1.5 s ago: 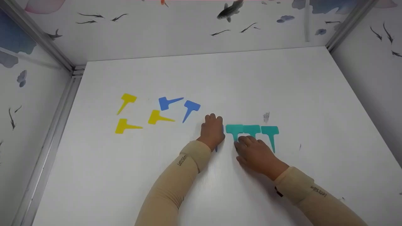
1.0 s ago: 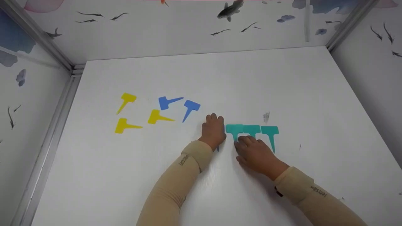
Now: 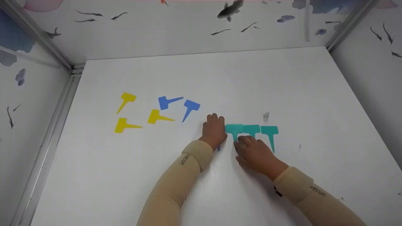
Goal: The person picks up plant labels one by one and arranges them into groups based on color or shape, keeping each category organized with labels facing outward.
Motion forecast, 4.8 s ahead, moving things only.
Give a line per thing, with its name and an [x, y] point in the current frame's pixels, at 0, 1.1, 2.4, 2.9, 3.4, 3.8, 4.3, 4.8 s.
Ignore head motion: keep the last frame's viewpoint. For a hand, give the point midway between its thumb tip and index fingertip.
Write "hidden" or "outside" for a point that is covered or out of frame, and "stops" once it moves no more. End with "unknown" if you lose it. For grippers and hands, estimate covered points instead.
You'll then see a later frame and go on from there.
left hand: [226, 128] [226, 127] [216, 127] [204, 125] [198, 124] [194, 122] [193, 119] [192, 115]
right hand: [238, 150] [238, 150] [238, 151] [234, 153] [228, 155] [224, 155] stops

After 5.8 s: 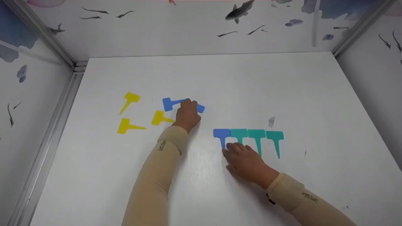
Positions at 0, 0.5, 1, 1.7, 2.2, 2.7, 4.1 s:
blue plant label: [195, 110] [195, 110] [195, 110] [194, 112] [193, 113] [192, 114] [195, 125]
left hand: [199, 110] [200, 108] [201, 109] [199, 110] [200, 110] [199, 111] [203, 121]

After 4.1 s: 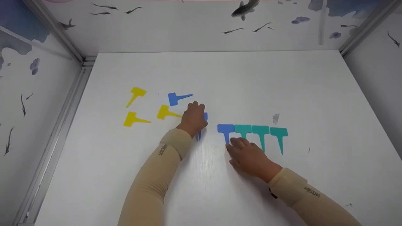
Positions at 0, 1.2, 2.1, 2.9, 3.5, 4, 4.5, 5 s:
blue plant label: [200, 120] [204, 131] [207, 132] stops
left hand: [207, 116] [211, 127] [215, 128] stops

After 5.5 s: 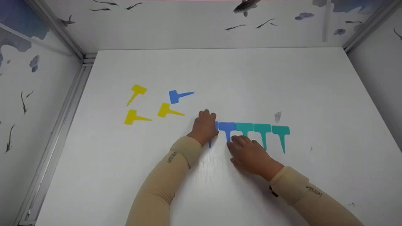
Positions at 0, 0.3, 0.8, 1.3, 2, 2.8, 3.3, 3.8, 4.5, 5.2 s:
left hand: [218, 125] [218, 124] [217, 125] [214, 124] [206, 121] [192, 111] [184, 102] [179, 98] [177, 95] [180, 97]
right hand: [232, 152] [232, 152] [231, 150] [228, 150] [218, 150] [214, 146] stops

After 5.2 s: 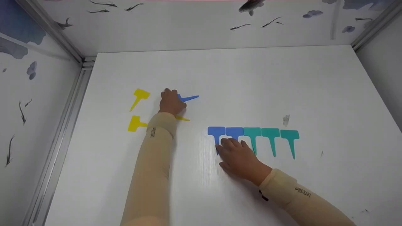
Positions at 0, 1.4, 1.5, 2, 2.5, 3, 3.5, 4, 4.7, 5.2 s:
blue plant label: [183, 100] [183, 102] [184, 102] [186, 102] [187, 102] [186, 101] [186, 106] [187, 112] [188, 123] [191, 131]
left hand: [184, 102] [186, 101] [186, 101] [188, 100] [188, 100] [189, 102] [190, 104] [190, 109] [192, 117] [197, 124]

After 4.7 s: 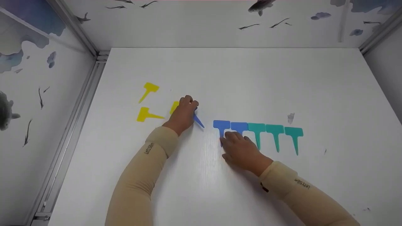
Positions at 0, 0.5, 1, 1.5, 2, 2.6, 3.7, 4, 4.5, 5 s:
blue plant label: [194, 116] [197, 123] [198, 127] stops
left hand: [199, 110] [203, 118] [204, 122] [205, 126] [206, 127] [207, 127] [203, 124] stops

